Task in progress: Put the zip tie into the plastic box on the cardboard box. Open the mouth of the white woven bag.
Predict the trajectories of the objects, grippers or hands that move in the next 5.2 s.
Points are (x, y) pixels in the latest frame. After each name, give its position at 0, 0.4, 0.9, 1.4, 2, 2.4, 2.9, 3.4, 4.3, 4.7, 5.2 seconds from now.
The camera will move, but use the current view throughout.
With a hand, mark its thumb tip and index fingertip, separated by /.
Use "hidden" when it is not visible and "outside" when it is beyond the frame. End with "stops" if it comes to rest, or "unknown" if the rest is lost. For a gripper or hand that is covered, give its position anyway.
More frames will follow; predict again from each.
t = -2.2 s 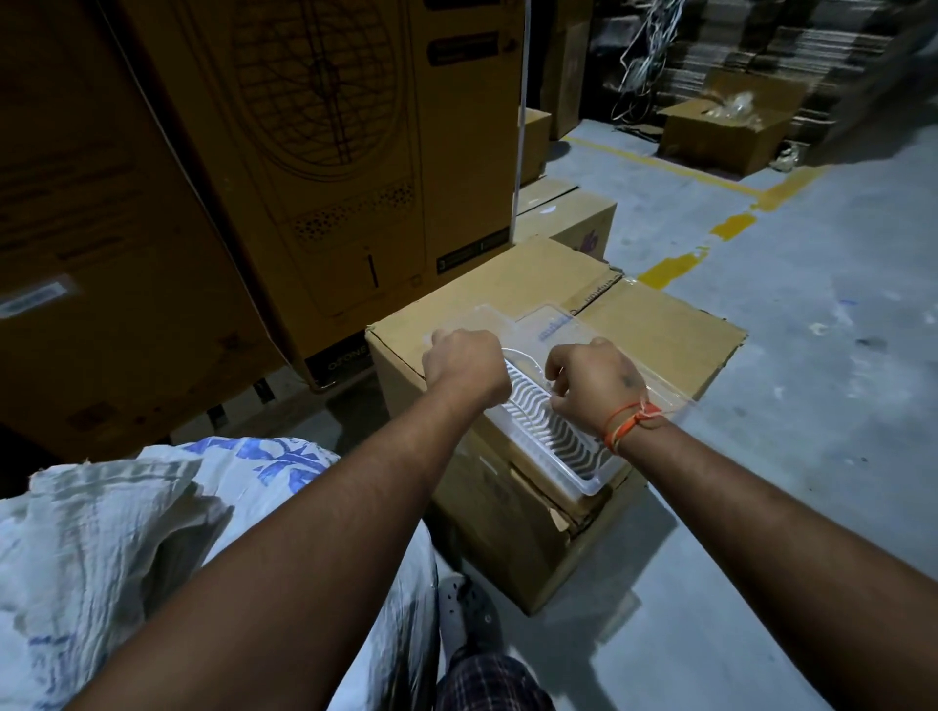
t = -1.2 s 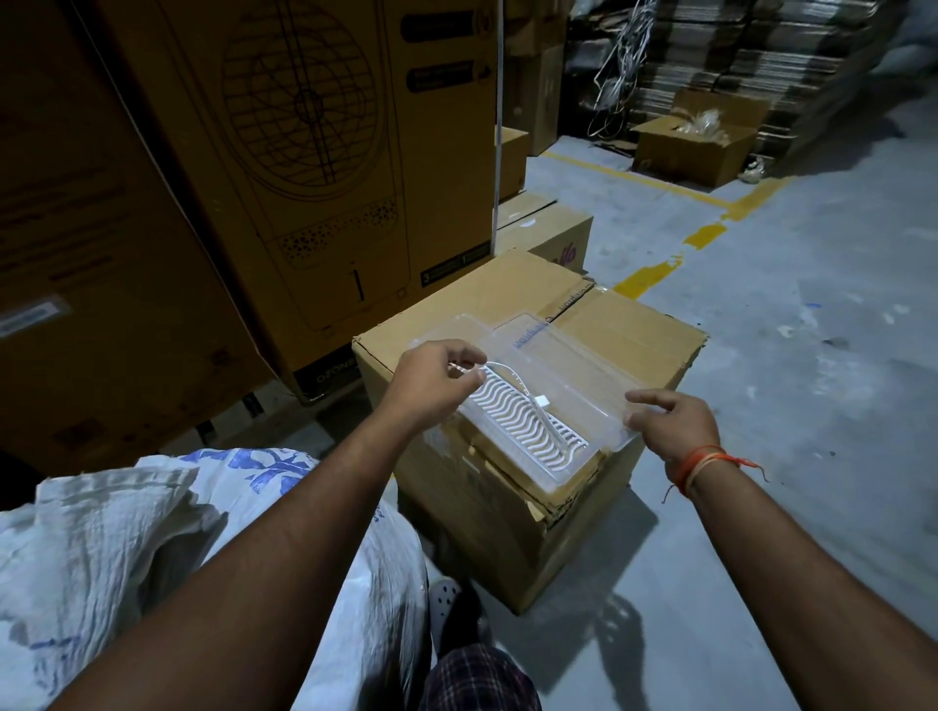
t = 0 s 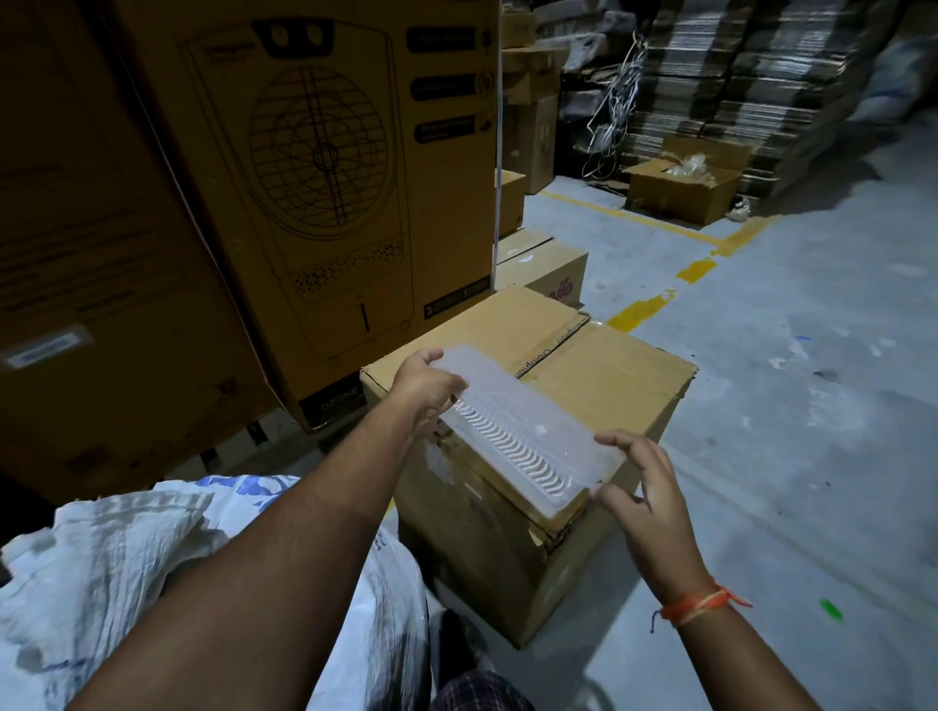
clear plastic box with lid: (520, 430) (518, 430) (513, 429) (500, 423) (504, 407) (506, 409) (501, 413) (510, 418) (507, 419) (527, 364) (527, 364)
left hand: (463, 388)/(443, 354) (460, 408)/(434, 365) (462, 394)/(442, 362) (460, 384)/(448, 354) (466, 379)/(440, 346) (479, 366)/(458, 337) (467, 353)/(463, 334) (439, 357)/(445, 342) (428, 386)/(422, 357) (256, 622)/(265, 592) outside
right hand: (594, 489)/(593, 445) (575, 461)/(587, 432) (562, 474)/(581, 449) (514, 466)/(533, 449) (534, 421)/(559, 397) (529, 467)/(560, 387) (520, 473)/(555, 397) (560, 450)/(580, 422) (555, 463)/(567, 436) (387, 593)/(378, 567) outside

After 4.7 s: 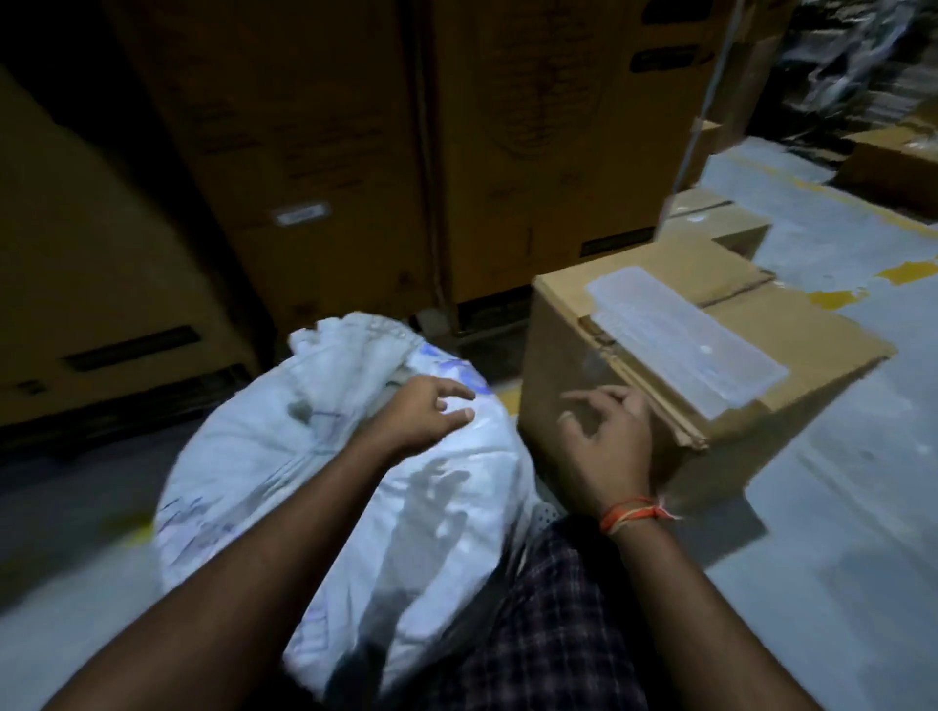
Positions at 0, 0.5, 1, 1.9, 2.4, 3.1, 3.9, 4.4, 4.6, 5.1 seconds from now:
white woven bag: (352, 491) (352, 491) (352, 491) (352, 469) (346, 468) (351, 472) (355, 489) (347, 503) (358, 516) (359, 508)
left hand: (473, 412)/(475, 398) (288, 454)/(292, 444) (288, 412)/(285, 395) (280, 404)/(272, 383) (306, 312)/(296, 299) (313, 413)/(332, 376) (188, 474)/(180, 437) (133, 490)/(68, 467) (184, 545)/(150, 530) (269, 477)/(277, 443)
right hand: (571, 421)/(567, 401) (360, 484)/(347, 471) (357, 396)/(352, 388) (366, 324)/(381, 323) (337, 416)/(333, 411) (387, 337)/(407, 362) (426, 418)/(410, 401) (425, 469)/(411, 464) (423, 519)/(411, 520) (418, 460)/(419, 459)

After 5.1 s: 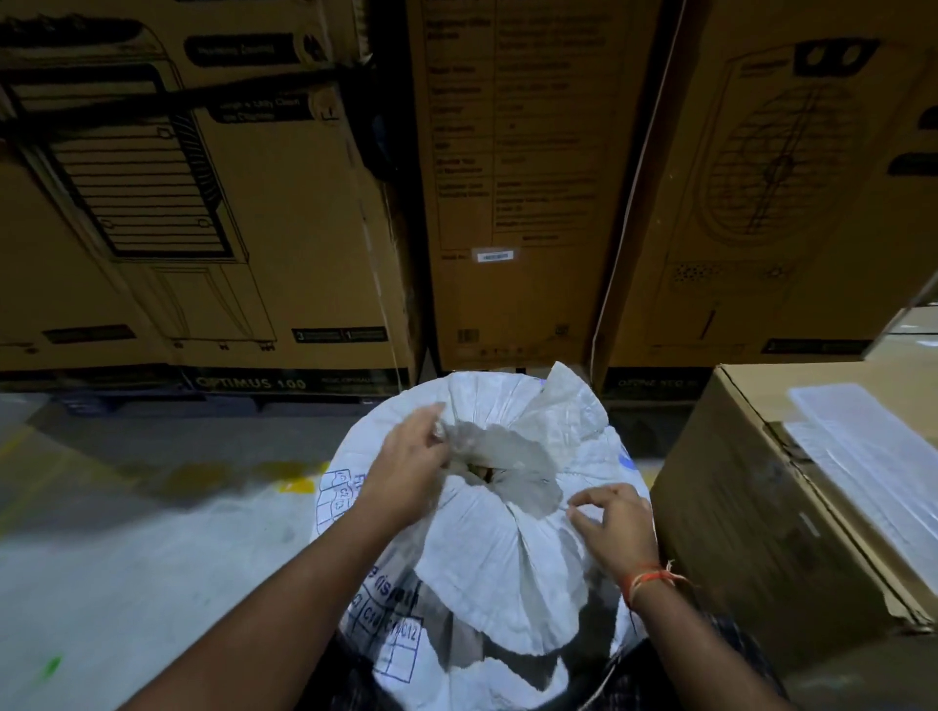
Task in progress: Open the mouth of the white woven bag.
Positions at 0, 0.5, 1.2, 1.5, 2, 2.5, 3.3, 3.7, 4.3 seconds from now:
white woven bag: (484, 535) (490, 514) (498, 521) (483, 523) (488, 529) (491, 524) (490, 505) (492, 502) (494, 510)
left hand: (436, 478)/(449, 450) (438, 424)/(435, 401) (350, 429)/(349, 424) (377, 441)/(382, 413) (456, 510)/(483, 492) (372, 525)/(387, 526) (390, 501)/(386, 511) (474, 431)/(480, 418) (437, 390)/(429, 382)
right hand: (566, 512)/(567, 511) (560, 512)/(534, 486) (610, 582)/(613, 583) (557, 582)/(557, 588) (570, 468)/(515, 443) (574, 436)/(561, 432) (553, 432)/(563, 413) (491, 462)/(515, 474) (602, 545)/(599, 483)

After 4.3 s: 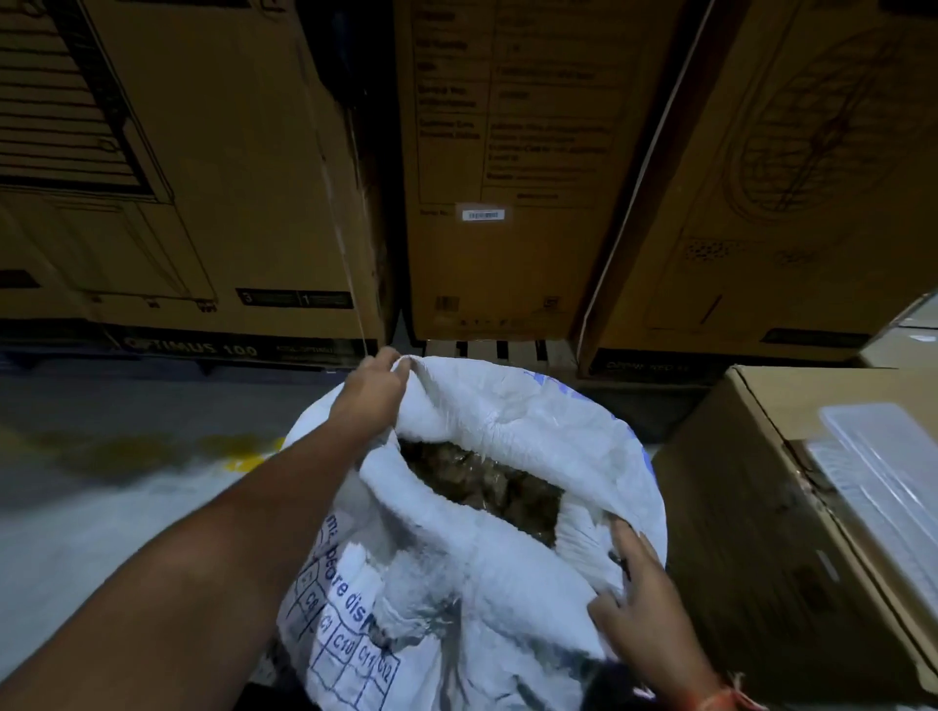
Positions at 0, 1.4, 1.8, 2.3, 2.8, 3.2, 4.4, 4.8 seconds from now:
white woven bag: (472, 540) (472, 532) (471, 515) (465, 520) (470, 527) (463, 536) (463, 559) (463, 569)
left hand: (408, 382)/(399, 371) (379, 516)/(354, 439) (342, 511)/(333, 429) (418, 437)/(423, 421) (352, 422)/(357, 354) (380, 408)/(372, 364) (448, 612)/(437, 615) (436, 647)/(437, 645)
right hand: (601, 597)/(600, 516) (582, 425)/(519, 396) (590, 408)/(555, 376) (486, 479)/(517, 474) (573, 619)/(588, 535) (555, 610)/(567, 540) (572, 467)/(563, 435) (618, 465)/(597, 443)

